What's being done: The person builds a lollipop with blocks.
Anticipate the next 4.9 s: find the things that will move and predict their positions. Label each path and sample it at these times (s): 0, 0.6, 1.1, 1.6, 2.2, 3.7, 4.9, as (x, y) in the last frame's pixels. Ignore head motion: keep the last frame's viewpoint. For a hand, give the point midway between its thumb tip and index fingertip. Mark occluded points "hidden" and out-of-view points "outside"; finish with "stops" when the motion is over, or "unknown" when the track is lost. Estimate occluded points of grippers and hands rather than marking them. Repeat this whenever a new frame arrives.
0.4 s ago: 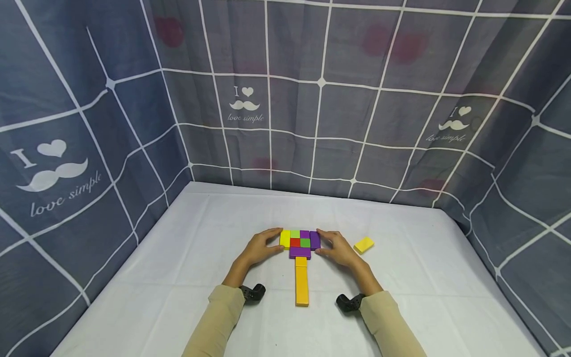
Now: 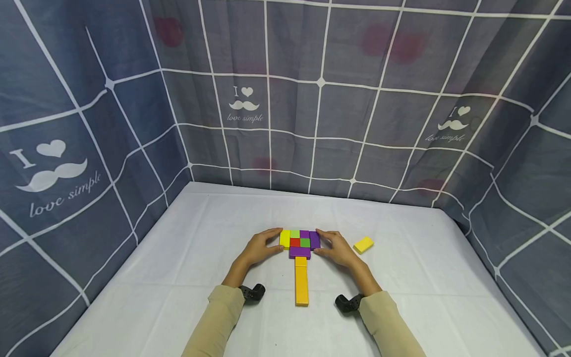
yellow rectangular block: (364, 245) (364, 245) (364, 245) (363, 244) (362, 245) (308, 219) (298, 226)
right hand: (314, 242) (314, 242) (334, 239) (363, 242) (363, 247) (310, 219) (300, 227)

